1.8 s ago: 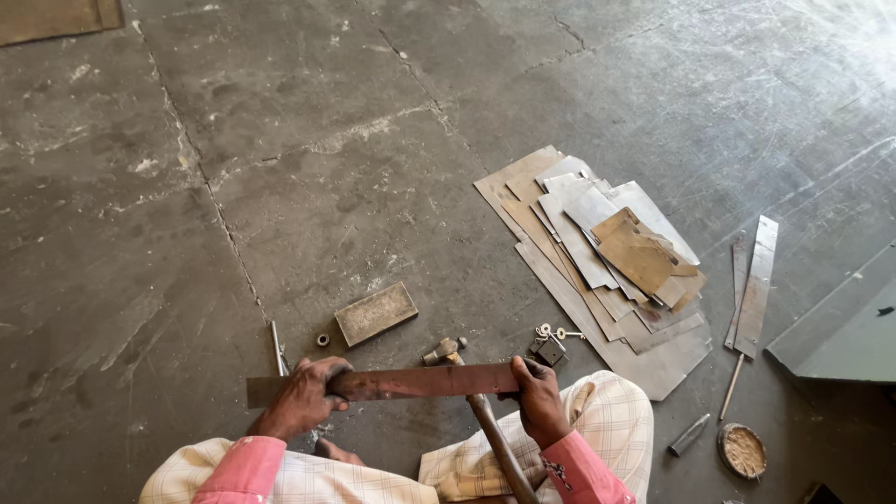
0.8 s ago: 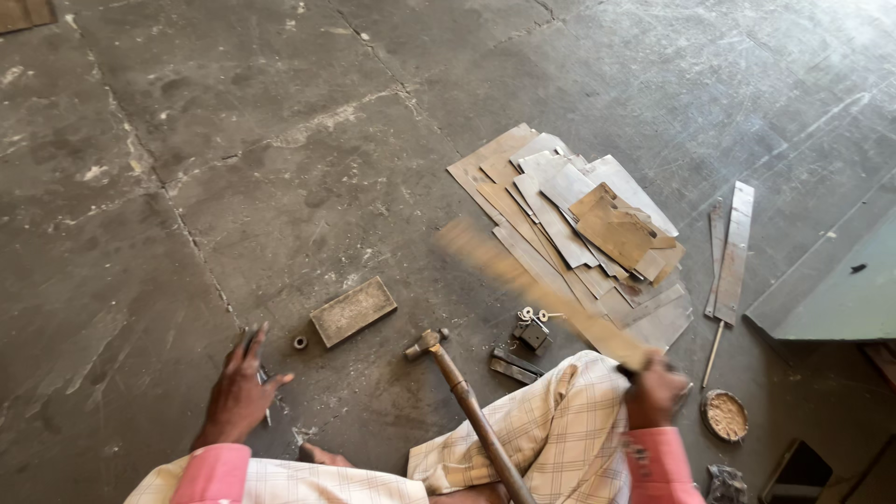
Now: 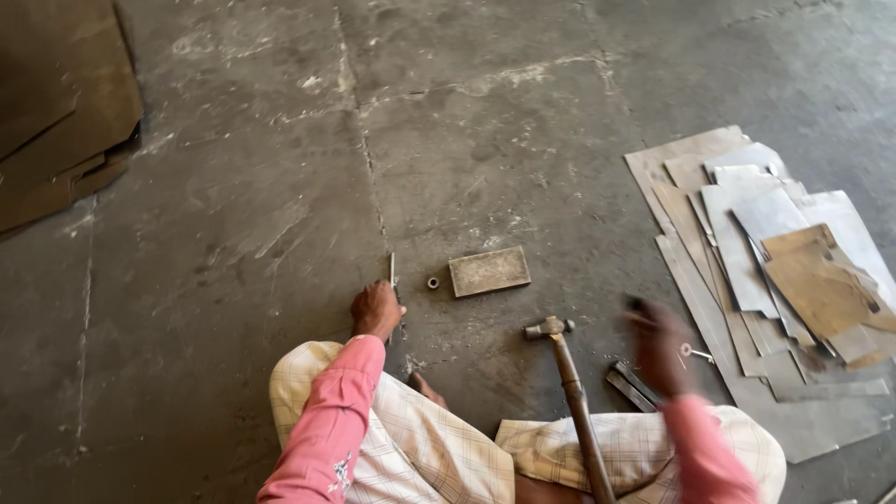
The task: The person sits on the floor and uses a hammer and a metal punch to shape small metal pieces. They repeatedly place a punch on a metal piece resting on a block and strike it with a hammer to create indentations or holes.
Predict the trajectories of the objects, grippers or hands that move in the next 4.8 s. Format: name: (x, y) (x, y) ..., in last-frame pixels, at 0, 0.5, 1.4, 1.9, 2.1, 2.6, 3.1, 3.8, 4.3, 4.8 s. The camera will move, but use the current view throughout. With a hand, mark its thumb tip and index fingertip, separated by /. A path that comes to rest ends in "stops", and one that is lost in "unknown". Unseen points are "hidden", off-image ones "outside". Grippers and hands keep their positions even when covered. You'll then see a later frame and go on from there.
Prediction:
thin metal punch: (392, 291) (383, 257) (398, 277) (370, 276) (372, 278) (378, 285) stops
rectangular steel block: (489, 270) (489, 270) (556, 271) (617, 302) (617, 302) (617, 302) (604, 303) (476, 254) stops
ball-peen hammer with wooden handle: (577, 407) (577, 407) (577, 407) (577, 407) (577, 407) (577, 407) (577, 407) (546, 392) (543, 297) (528, 285)
notched brownish metal plate: (819, 280) (819, 280) (819, 280) (779, 270) (784, 267) (533, 256) (419, 274) (464, 251) (471, 266) (466, 256)
left hand: (403, 304)/(389, 295) (397, 271)/(394, 270) (402, 295)/(393, 285) (369, 294)/(354, 282) (378, 297)/(353, 279) (499, 289)/(503, 269) (395, 276)/(421, 268) (474, 286)/(441, 245) (464, 280)/(437, 273) (460, 276)/(431, 277)
right hand: (634, 321)/(634, 304) (433, 310)/(452, 274) (510, 288)/(539, 245) (772, 306)/(809, 328) (771, 297)/(819, 324) (568, 300)/(567, 297) (600, 333)/(613, 280) (542, 417)/(543, 397) (549, 330)/(557, 281) (532, 311)/(540, 271)

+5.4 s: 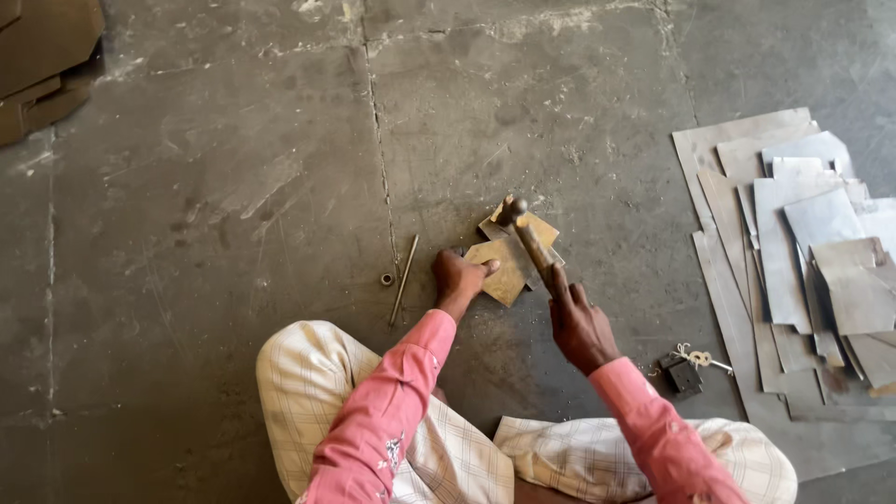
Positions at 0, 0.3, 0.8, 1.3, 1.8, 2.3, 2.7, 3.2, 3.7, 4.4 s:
ball-peen hammer with wooden handle: (552, 277) (550, 274) (561, 301) (580, 294) (589, 306) (584, 325) (582, 321) (586, 314) (590, 315) (616, 349)
notched brownish metal plate: (510, 253) (509, 253) (507, 258) (497, 258) (498, 260) (496, 242) (502, 247) (489, 233) (487, 227) (533, 282)
left hand: (499, 270)/(463, 266) (495, 256)/(460, 254) (494, 272)/(459, 268) (480, 276)/(442, 272) (475, 271)/(451, 274) (515, 266)/(510, 280) (478, 240)/(446, 229) (473, 241)/(460, 236) (472, 242)/(465, 241) (486, 264)/(462, 251)
right hand: (556, 311)/(562, 270) (551, 305)/(553, 262) (562, 330)/(567, 290) (582, 330)/(590, 290) (586, 339)/(597, 299) (578, 345)/(595, 305) (579, 343)/(589, 299) (582, 337)/(590, 295) (585, 338)/(597, 299) (616, 332)/(635, 312)

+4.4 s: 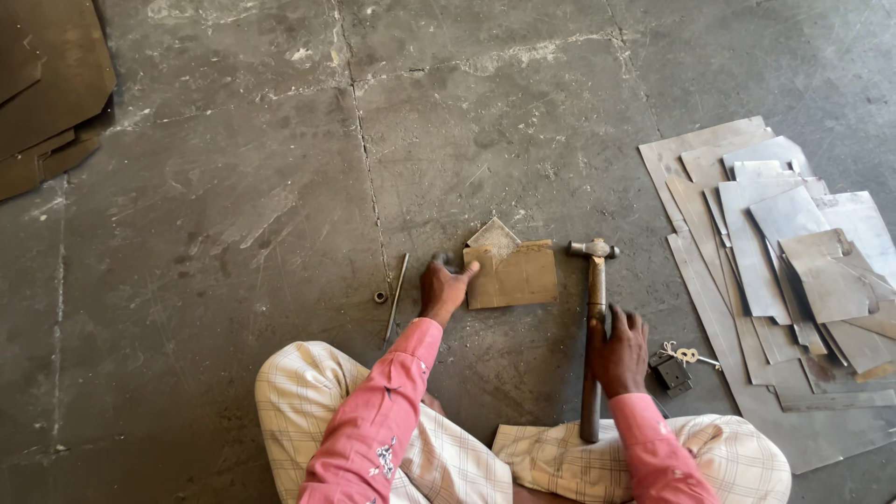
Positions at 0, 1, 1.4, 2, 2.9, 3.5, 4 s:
thin metal punch: (396, 297) (396, 297) (396, 297) (396, 297) (493, 246) (384, 246) (434, 259)
rectangular steel block: (504, 253) (504, 253) (504, 253) (504, 253) (523, 247) stops
notched brownish metal plate: (511, 276) (529, 311) (531, 287) (532, 281) (568, 280) (460, 258) (456, 256)
left hand: (472, 270)/(450, 260) (515, 308)/(510, 292) (487, 291)/(496, 298) (403, 296)/(378, 277) (490, 259)/(486, 257) (407, 260)/(398, 252) (446, 272)/(444, 264)
right hand: (597, 323)/(613, 302) (540, 302)/(557, 294) (566, 290)/(563, 289) (557, 305)/(557, 292) (577, 318)/(583, 303) (480, 285)/(476, 283) (476, 284)/(471, 289)

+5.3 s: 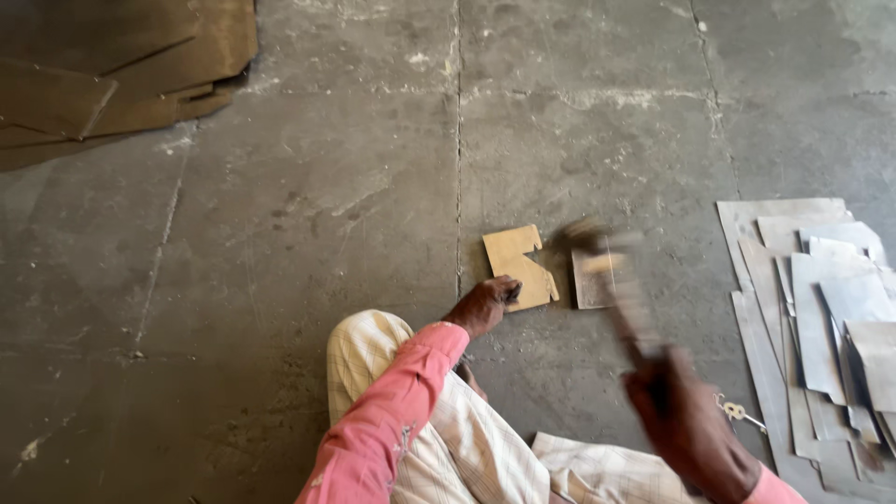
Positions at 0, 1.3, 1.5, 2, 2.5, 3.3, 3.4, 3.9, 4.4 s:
thin metal punch: (512, 291) (482, 230) (460, 260) (458, 297) (456, 300) (505, 264) (512, 271) (508, 281) (507, 270)
ball-peen hammer with wooden handle: (641, 350) (580, 439) (581, 440) (581, 437) (582, 437) (602, 400) (625, 384) (645, 337) (636, 351)
notched brownish metal plate: (518, 267) (523, 260) (507, 233) (508, 254) stops
left hand: (510, 294)/(513, 287) (497, 234)/(480, 235) (481, 261)/(476, 267) (495, 293)/(491, 300) (464, 294)/(473, 314) (513, 273)/(514, 272) (521, 279)/(515, 276) (507, 284)/(508, 279) (501, 287)/(514, 276)
right hand: (631, 381)/(653, 373) (571, 446)/(590, 463) (570, 441)/(591, 455) (567, 438)/(586, 450) (568, 437)/(586, 450) (593, 429)/(603, 428) (610, 407)/(628, 406) (633, 369)/(655, 364) (614, 363)/(633, 346)

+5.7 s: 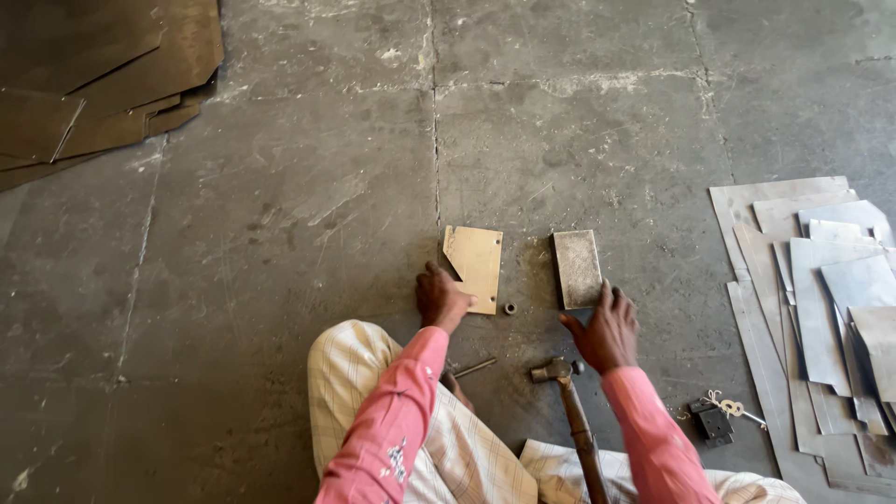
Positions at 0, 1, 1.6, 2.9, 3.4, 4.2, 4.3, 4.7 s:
rectangular steel block: (577, 269) (544, 264) stops
ball-peen hammer with wooden handle: (582, 441) (606, 374) (650, 307) (650, 318) (661, 324) (585, 328) (590, 328) (616, 373)
notched brownish metal plate: (475, 269) (503, 226) (508, 229) (508, 279) (511, 278) (508, 278) (509, 286) (508, 276)
left hand: (470, 298)/(433, 271) (507, 254)/(501, 237) (509, 253)/(493, 236) (500, 282)/(490, 282) stops
right hand: (563, 317)/(610, 281) (592, 397)/(607, 373) (597, 322)/(600, 326) (630, 351)/(642, 352) (623, 346)/(627, 347) (587, 353)/(605, 357) (586, 349)/(603, 353) (602, 378)/(609, 389)

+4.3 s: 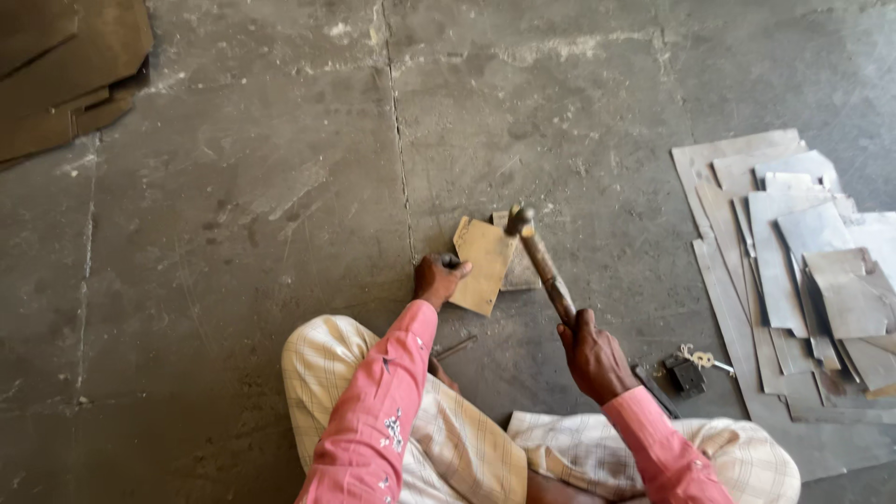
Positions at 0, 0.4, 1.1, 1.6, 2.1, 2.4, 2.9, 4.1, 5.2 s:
ball-peen hammer with wooden handle: (563, 301) (590, 341) (586, 369) (586, 369) (586, 369) (586, 369) (592, 320) (584, 285) (603, 308)
notched brownish metal plate: (479, 265) (477, 255) outside outside hidden hidden hidden hidden hidden
second notched brownish metal plate: (850, 293) (850, 293) (850, 293) (865, 283) (628, 250) (523, 242) (513, 231) (505, 229) (513, 213)
left hand: (471, 264)/(458, 264) (468, 259)/(457, 263) (469, 266)/(476, 270) (467, 270)/(469, 278) (524, 268)/(528, 271) (489, 252)/(490, 253) (484, 241)/(476, 250) (476, 243)/(467, 249) (507, 244)/(504, 233)
right hand: (560, 322)/(577, 324) (577, 348)/(584, 357) outside (845, 312)/(842, 322) (675, 279)/(668, 282) (594, 302)/(600, 290) (585, 356)/(613, 311) (582, 321)/(594, 279) (593, 331)/(618, 295)

